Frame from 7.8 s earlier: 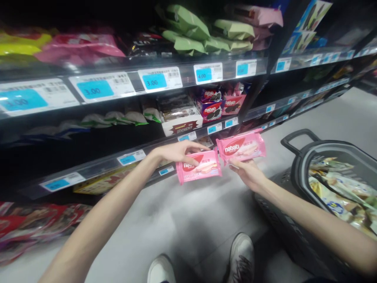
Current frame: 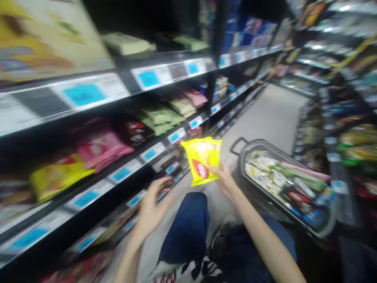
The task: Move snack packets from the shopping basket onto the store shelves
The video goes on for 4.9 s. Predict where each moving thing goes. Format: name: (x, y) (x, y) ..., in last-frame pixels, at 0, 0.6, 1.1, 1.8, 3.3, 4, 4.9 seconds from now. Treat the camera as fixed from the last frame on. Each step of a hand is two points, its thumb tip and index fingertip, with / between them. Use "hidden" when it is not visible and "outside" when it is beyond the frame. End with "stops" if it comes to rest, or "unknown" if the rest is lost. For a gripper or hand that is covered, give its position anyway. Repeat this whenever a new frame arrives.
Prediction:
yellow Nabati wafer packet: (200, 162) (182, 169) (161, 180) (157, 183) (175, 176) (172, 176) (63, 154)
yellow Nabati wafer packet: (214, 153) (200, 166) (189, 183) (189, 179) (205, 172) (204, 175) (206, 177)
left hand: (180, 191)/(177, 178) (168, 185)/(169, 185) (130, 186)/(136, 180) (124, 191)/(130, 192) (169, 182)/(170, 180) (166, 184)/(165, 180) (50, 178)/(48, 157)
right hand: (208, 166)/(209, 156) (183, 181)/(194, 163) (186, 176)/(188, 167) (183, 178)/(188, 167) (206, 164)/(201, 163) (205, 167)/(200, 166) (203, 172)/(199, 169)

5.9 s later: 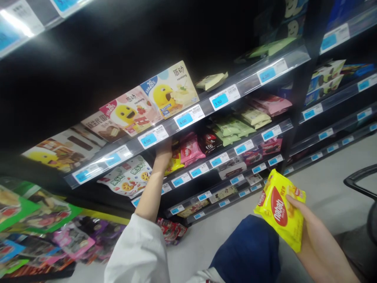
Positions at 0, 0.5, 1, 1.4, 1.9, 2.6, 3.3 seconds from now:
yellow Nabati wafer packet: (281, 209) (280, 209) (265, 198) (257, 198) (265, 205) (233, 194) (203, 186)
left hand: (169, 146)/(171, 140) (173, 149)/(175, 149) (221, 199)/(221, 188) (243, 207)/(240, 199) (238, 208)/(237, 199) (232, 208)/(226, 195) (206, 196)/(198, 188)
right hand: (281, 199)/(274, 193) (279, 199)/(271, 194) (275, 194)/(266, 188) (267, 194)/(262, 189) (283, 199)/(274, 192) (276, 194)/(245, 207) (268, 195)/(253, 204)

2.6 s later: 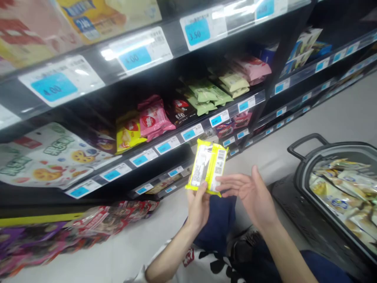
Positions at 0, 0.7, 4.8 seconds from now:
yellow Nabati wafer packet: (207, 167) (175, 162) hidden
left hand: (206, 181)/(200, 168) (178, 173)/(168, 165) (222, 232)/(222, 226)
right hand: (253, 164)/(222, 179) (245, 165)/(228, 175) unknown

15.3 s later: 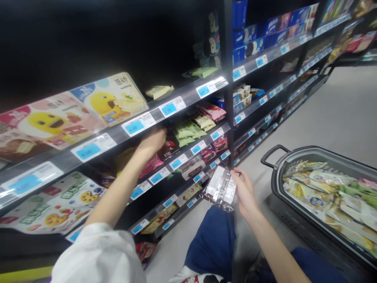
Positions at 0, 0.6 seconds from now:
dark brown Nabati wafer packet: (221, 188) (213, 176)
left hand: (169, 133)/(171, 136) (204, 182)/(208, 171)

